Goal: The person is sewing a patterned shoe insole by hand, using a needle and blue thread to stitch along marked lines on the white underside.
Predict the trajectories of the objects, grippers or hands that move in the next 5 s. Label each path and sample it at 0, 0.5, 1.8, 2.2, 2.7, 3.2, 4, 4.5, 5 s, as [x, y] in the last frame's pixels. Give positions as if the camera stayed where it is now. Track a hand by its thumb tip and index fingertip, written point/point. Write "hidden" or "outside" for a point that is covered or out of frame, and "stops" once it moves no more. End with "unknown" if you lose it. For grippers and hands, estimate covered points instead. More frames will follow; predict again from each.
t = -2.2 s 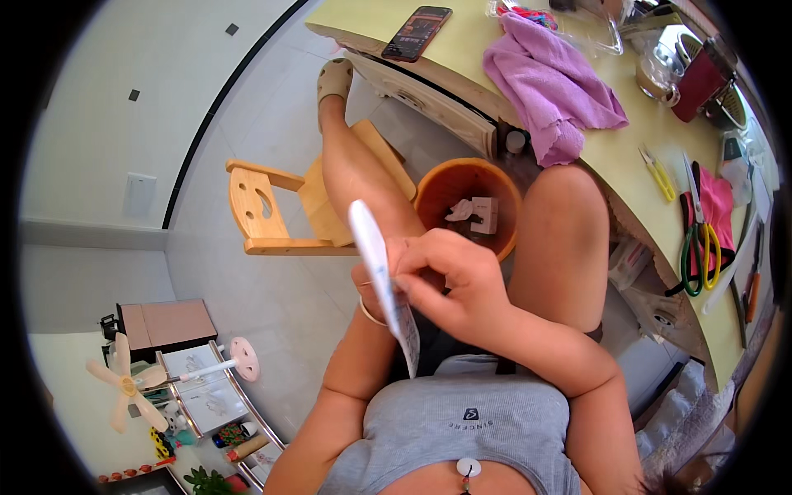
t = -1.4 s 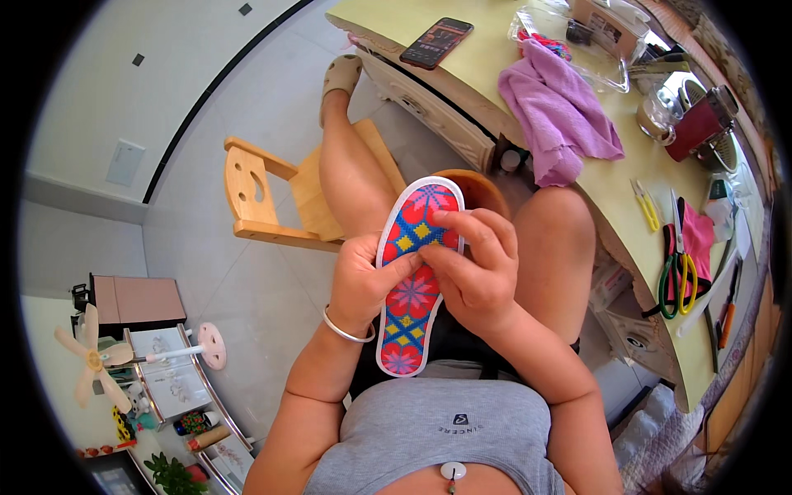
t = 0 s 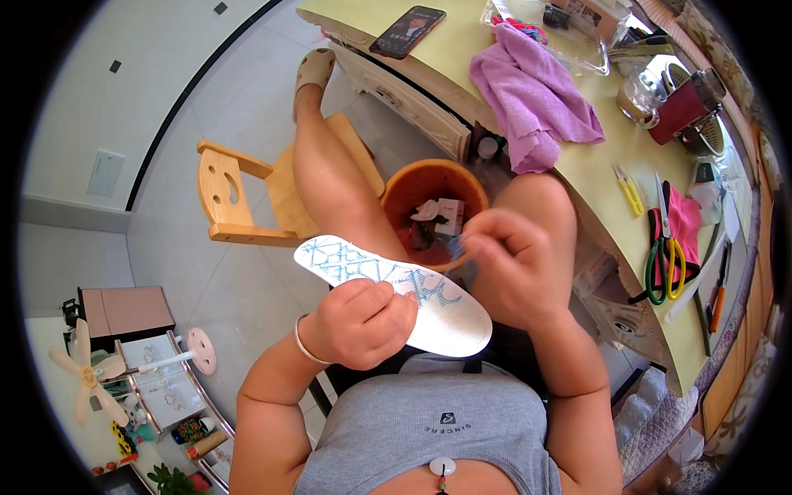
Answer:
patterned shoe insole with white underside: [396, 293] [381, 304] [331, 263] [293, 256] [302, 243] [364, 312] stops
needle with blue thread: [454, 246] [493, 238] [390, 268] [394, 256] [398, 326] [422, 296] [378, 303] [371, 294] [391, 287]
left hand: [392, 318]/[405, 305] [372, 328]/[387, 313] [320, 260]/[316, 234] [278, 241]/[277, 220] [296, 257]/[286, 240] [380, 337]/[385, 320] [365, 312]/[362, 308] [341, 272]/[347, 269] [387, 294]/[390, 285]
right hand: [473, 241]/[470, 239] [553, 192]/[545, 193] [411, 274]/[413, 277] [447, 263]/[448, 266] [455, 329]/[455, 323] [429, 298]/[432, 296] [384, 315]/[387, 307] [396, 289]/[396, 294] [396, 297]/[393, 295]

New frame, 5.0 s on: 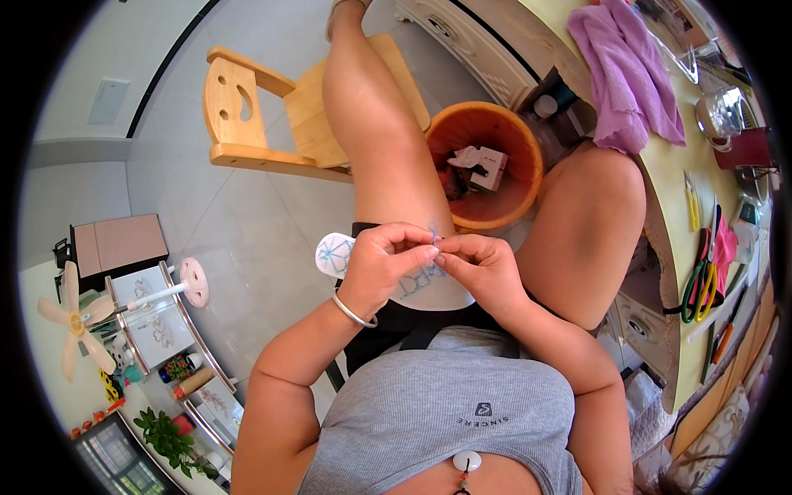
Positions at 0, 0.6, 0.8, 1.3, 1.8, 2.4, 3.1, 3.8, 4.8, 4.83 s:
needle with blue thread: [434, 243] [426, 234] [426, 230] [442, 241] [431, 247] [438, 241] [430, 239] [433, 246] [433, 259] [434, 260]
left hand: [431, 251]/[434, 239] [393, 229]/[397, 230] [372, 224]/[377, 227] [424, 258]/[438, 244] [413, 240]/[420, 236] [411, 242]/[427, 238] [421, 247]/[427, 236] [426, 250]/[427, 240] [423, 263]/[422, 260] [424, 263]/[423, 260]
right hand: [439, 255]/[434, 252] [458, 243]/[452, 242] [467, 238]/[463, 240] [454, 248]/[448, 242] [443, 260]/[438, 252] [447, 254]/[441, 245] [437, 255]/[433, 249] [446, 247]/[440, 250] [442, 260]/[447, 256] [442, 259]/[448, 256]

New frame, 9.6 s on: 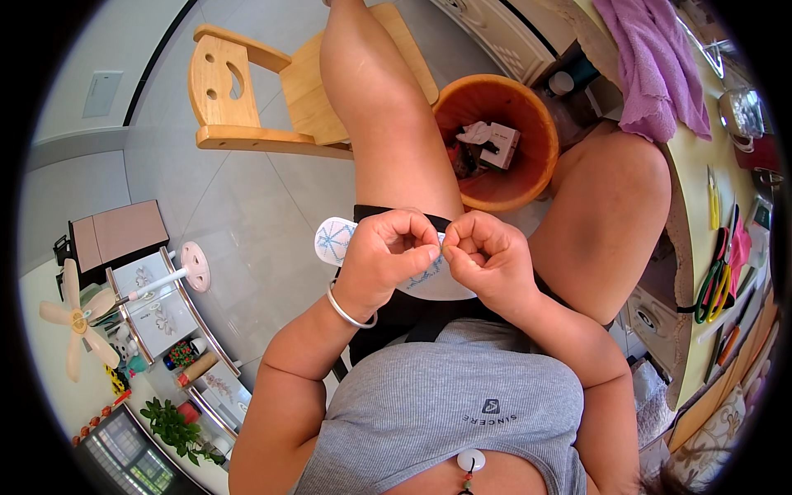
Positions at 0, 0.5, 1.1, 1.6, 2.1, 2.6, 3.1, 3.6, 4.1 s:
right hand: [445, 253]/[453, 250] [445, 255]/[453, 251] [435, 250]/[439, 249] [439, 247]/[443, 247] [448, 236]/[452, 241] [450, 244]/[453, 244] [446, 250]/[452, 247] stops

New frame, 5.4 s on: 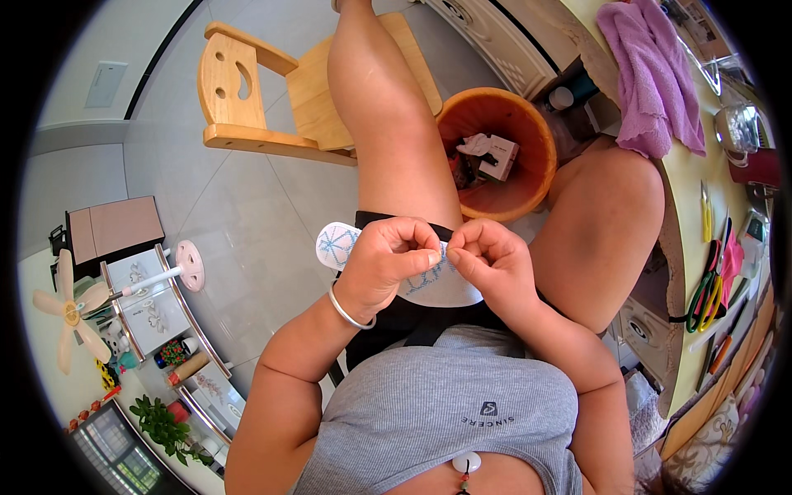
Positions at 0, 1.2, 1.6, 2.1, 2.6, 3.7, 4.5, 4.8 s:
needle with blue thread: [443, 252] [442, 253] [448, 251] [446, 252] [453, 245] [444, 239] [445, 233] [451, 235]
left hand: [434, 258]/[433, 254] [434, 256]/[433, 253] [435, 257]/[432, 254] [434, 259]/[432, 254] [431, 254]/[430, 250] [424, 245]/[424, 240] [417, 227]/[424, 212] [441, 244]/[443, 226]
right hand: [450, 254]/[455, 251] [450, 257]/[456, 252] [453, 254]/[462, 248] [455, 261]/[460, 252] [470, 242]/[474, 229] [465, 232]/[466, 236] [469, 228]/[472, 236] [468, 226]/[468, 236]

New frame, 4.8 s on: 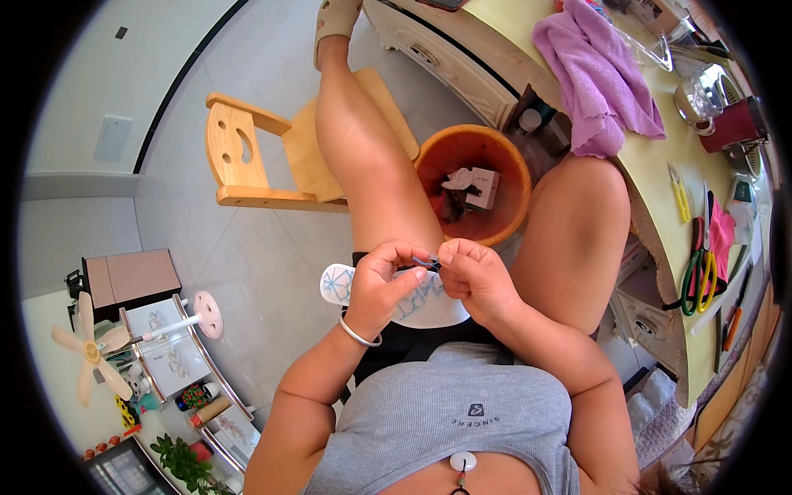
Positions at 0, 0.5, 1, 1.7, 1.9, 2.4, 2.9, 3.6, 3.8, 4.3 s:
needle with blue thread: [429, 264] [422, 257] [425, 261] [425, 265] [425, 268] [426, 270] [425, 273] [426, 278] stops
left hand: [422, 272]/[423, 257] [411, 264]/[410, 256] [410, 265]/[408, 259] [415, 273]/[411, 266] [414, 274]/[410, 267] [415, 275]/[412, 271] [418, 279]/[415, 274] [418, 286]/[417, 281] stops
right hand: [443, 253]/[445, 262] [443, 256]/[439, 258] [454, 255]/[453, 257] [437, 263]/[429, 252] [437, 267]/[436, 264] [436, 271]/[440, 265] [432, 280]/[438, 275] stops

